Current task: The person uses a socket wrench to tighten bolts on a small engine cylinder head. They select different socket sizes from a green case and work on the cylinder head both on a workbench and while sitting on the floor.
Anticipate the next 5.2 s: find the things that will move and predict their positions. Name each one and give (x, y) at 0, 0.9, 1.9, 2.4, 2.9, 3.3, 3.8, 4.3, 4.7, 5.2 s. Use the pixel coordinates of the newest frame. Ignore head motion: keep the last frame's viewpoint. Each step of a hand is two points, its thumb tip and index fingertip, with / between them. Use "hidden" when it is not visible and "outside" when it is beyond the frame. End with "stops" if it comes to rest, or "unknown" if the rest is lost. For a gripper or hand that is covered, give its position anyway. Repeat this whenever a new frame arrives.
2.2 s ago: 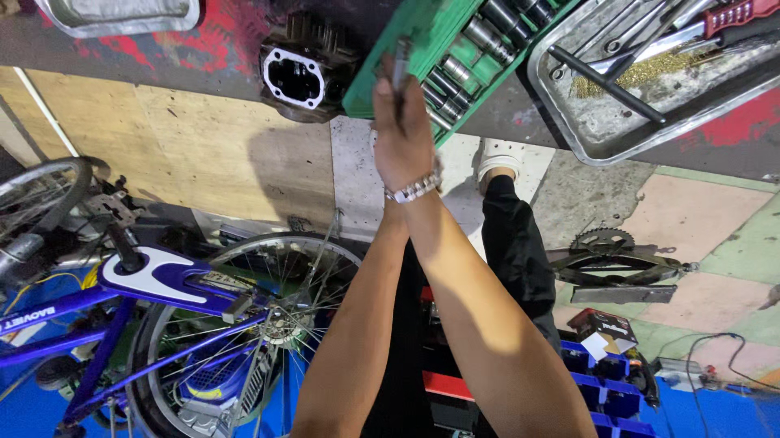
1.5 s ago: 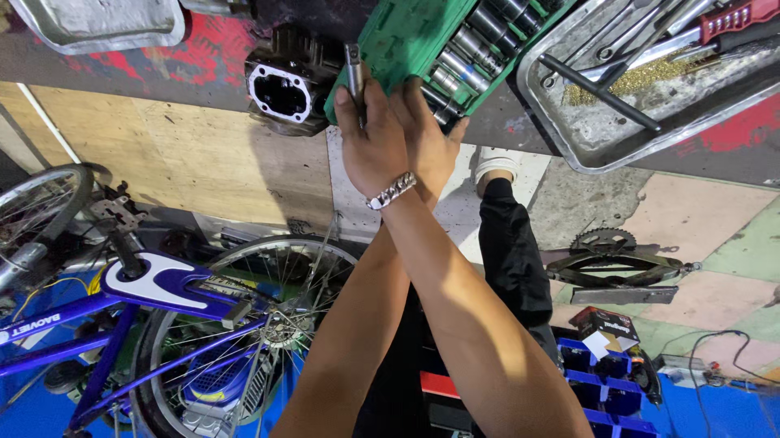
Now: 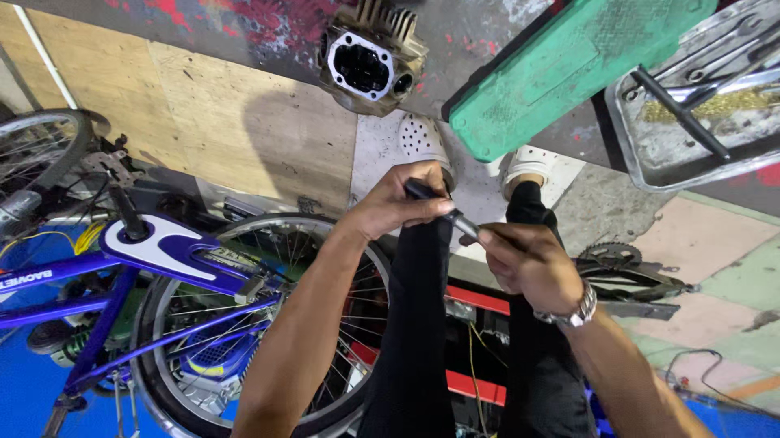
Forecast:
small engine cylinder head: (369, 61) (369, 61) (378, 70) (368, 62) (370, 58) (372, 60) (370, 63) (377, 60) (381, 64) (380, 73)
metal socket extension bar: (478, 234) (434, 144) (427, 136) (421, 136) (429, 136) (427, 135) (424, 134) (435, 137) (436, 141) (426, 144)
black deep socket: (424, 193) (413, 111) (404, 108) (410, 112) (415, 110) (414, 109) (413, 113) (427, 117) (427, 121) (415, 120)
left hand: (448, 207)/(432, 201) (408, 109)/(429, 112) (332, 20)/(328, 13) (325, 17)/(309, 11) (329, 19)/(310, 14) (331, 24)/(312, 17) (325, 21)/(309, 26) (335, 35)/(323, 33) (344, 47)/(325, 34) (338, 29)/(324, 28)
right hand: (485, 239)/(472, 250) (434, 152)/(428, 150) (421, 134)/(429, 120) (421, 140)/(433, 131) (426, 138)/(439, 129) (426, 136)/(437, 130) (426, 137)/(438, 129) (434, 152)/(447, 143) (437, 154)/(449, 147) (426, 143)/(441, 134)

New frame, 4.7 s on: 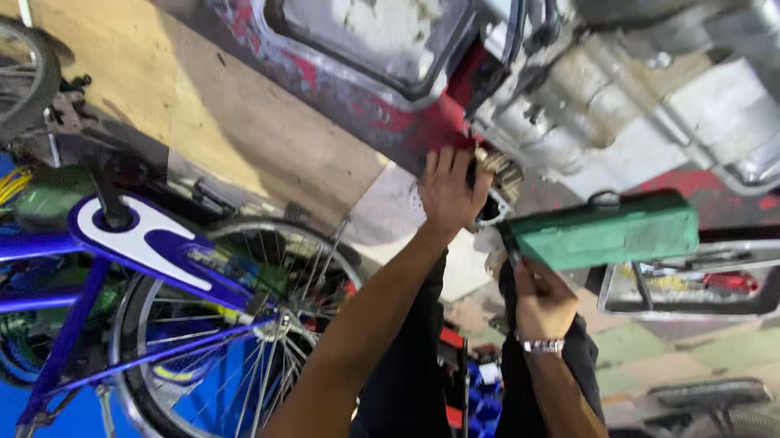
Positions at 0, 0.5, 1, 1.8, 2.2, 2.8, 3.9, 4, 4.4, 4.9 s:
small engine cylinder head: (494, 189) (488, 193) (481, 188) (481, 188) (480, 191) (479, 186) (480, 194) (479, 198) (477, 200) (479, 188)
metal socket extension bar: (517, 260) (515, 266) (535, 285) (559, 264) (546, 265) (548, 268) (525, 281) (522, 283) (504, 289) (504, 267)
black deep socket: (506, 235) (504, 239) (523, 247) (530, 238) (510, 239) (511, 239) (495, 257) (492, 260) (491, 264) (493, 240)
left hand: (487, 185)/(471, 163) (486, 168)/(471, 158) (456, 171)/(447, 155) (479, 241)/(465, 230) (487, 231)/(451, 227) (471, 226)/(447, 219) (470, 230)/(451, 221) (469, 233)/(453, 223) (459, 240)/(448, 218) (456, 171)/(444, 153)
right hand: (519, 275)/(524, 268) (519, 269)/(528, 262) (540, 296)/(534, 284) (558, 276)/(564, 256) (540, 273)/(548, 250) (542, 272)/(549, 253) (518, 280)/(529, 272) (514, 281)/(525, 275) (499, 288)/(505, 278) (502, 273)/(510, 258)

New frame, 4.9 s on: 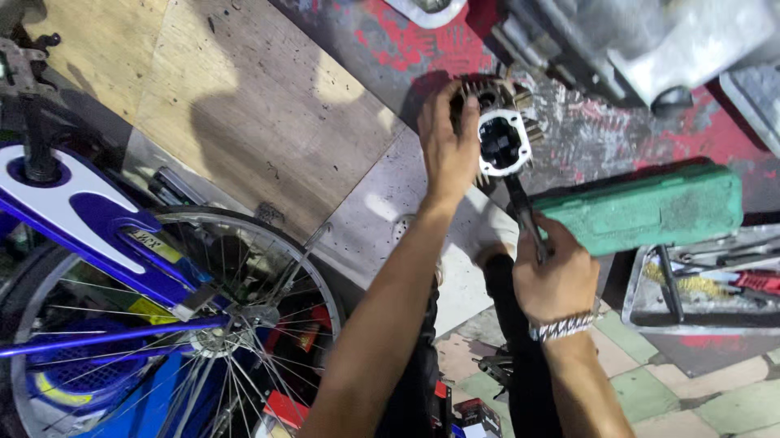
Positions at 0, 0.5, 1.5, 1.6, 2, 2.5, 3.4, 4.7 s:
small engine cylinder head: (497, 131) (500, 120) (497, 122) (497, 124) (502, 112) (495, 124) (493, 130) (506, 168)
metal socket extension bar: (530, 227) (528, 222) (529, 228) (528, 229) (532, 220) (526, 227) (525, 231) (593, 331)
black deep socket: (516, 192) (518, 169) (519, 169) (519, 170) (527, 162) (526, 161) (525, 170) (616, 298)
left hand: (472, 104)/(457, 86) (461, 88)/(456, 74) (460, 99)/(454, 82) (459, 99)/(454, 82) (460, 91)/(459, 73) (458, 102)/(456, 86) (457, 110)/(452, 92) (514, 246)/(513, 239)
right hand: (528, 233)/(537, 217) (530, 230)/(535, 219) (529, 234)/(536, 225) (529, 234)/(537, 223) (529, 225)/(536, 220) (523, 228)/(532, 222) (524, 225)/(532, 223) (593, 340)/(586, 336)

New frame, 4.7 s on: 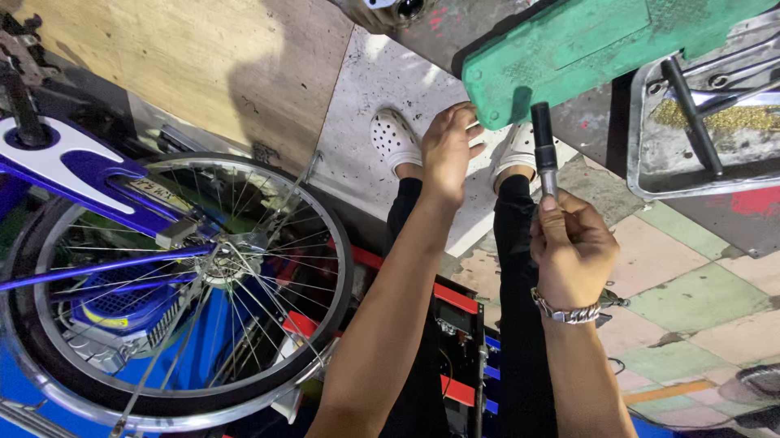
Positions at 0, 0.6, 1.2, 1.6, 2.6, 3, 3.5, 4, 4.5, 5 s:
green socket case: (597, 46) (576, 30) (581, 20) (584, 22) (588, 22) (601, 20) (613, 28) stops
metal socket extension bar: (550, 189) (556, 160) (566, 131) (574, 109) (562, 121) (567, 160) (495, 230) (454, 90) (433, 66) (420, 59)
black deep socket: (541, 124) (558, 108) (565, 77) (551, 57) (551, 57) (551, 57) hidden hidden hidden hidden
dark deep socket: hidden (531, 65) (531, 65) (531, 65) (525, 76) (535, 110) (461, 176) (419, 24) (403, 11) (390, 7)
left hand: (463, 110)/(470, 105) (457, 72)/(455, 44) (484, 69)/(483, 42) (507, 82)/(502, 37) (533, 78)/(516, 42) (522, 89)/(522, 84) (475, 176)/(474, 169) (359, 68)/(373, 61) (356, 79)/(371, 77) outside
right hand: (548, 200)/(544, 198) (554, 171)/(551, 171) (563, 123)/(563, 128) (563, 95)/(567, 105) (560, 127)/(549, 139) (581, 178)/(560, 188) (513, 243)/(500, 263) (461, 110)/(463, 94) (437, 81)/(439, 71) (420, 70)/(426, 60)

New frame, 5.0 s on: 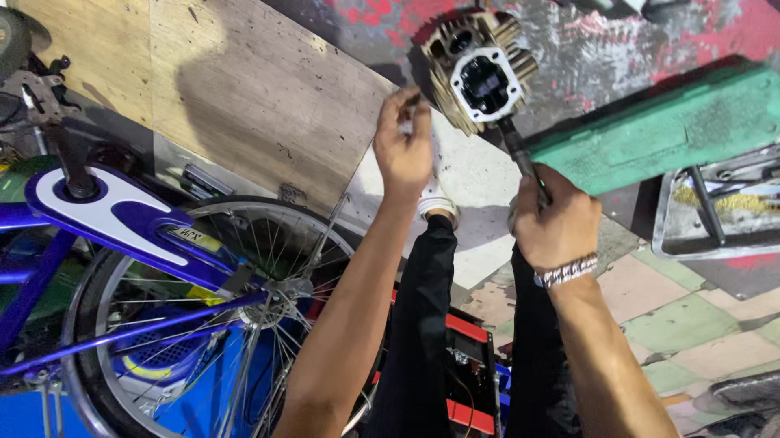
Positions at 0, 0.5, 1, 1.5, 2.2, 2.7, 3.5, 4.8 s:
left hand: (425, 104)/(418, 92) (461, 23)/outside (453, 18)/outside (453, 22)/outside (455, 23)/(453, 1) (456, 22)/(454, 3) (457, 23)/(458, 2) (415, 70)/(409, 60)
right hand: (529, 180)/(530, 169) (530, 179)/(533, 174) (530, 179)/(535, 171) (529, 177)/(541, 168) (529, 180)/(538, 172) (533, 176)/(541, 168) (525, 174)/(535, 173) (544, 180)/(546, 179)

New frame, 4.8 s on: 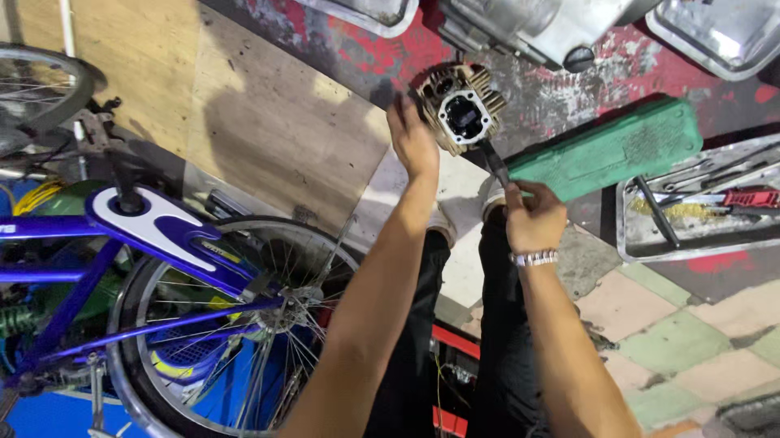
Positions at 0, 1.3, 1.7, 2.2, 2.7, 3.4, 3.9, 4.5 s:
small engine cylinder head: (461, 109) outside outside hidden hidden hidden hidden hidden
metal socket extension bar: (505, 183) outside outside outside hidden hidden hidden hidden
dark deep socket: (490, 155) outside outside hidden hidden hidden hidden hidden
left hand: (410, 104)/(405, 97) outside unknown
right hand: (512, 186)/(514, 186) outside outside unknown

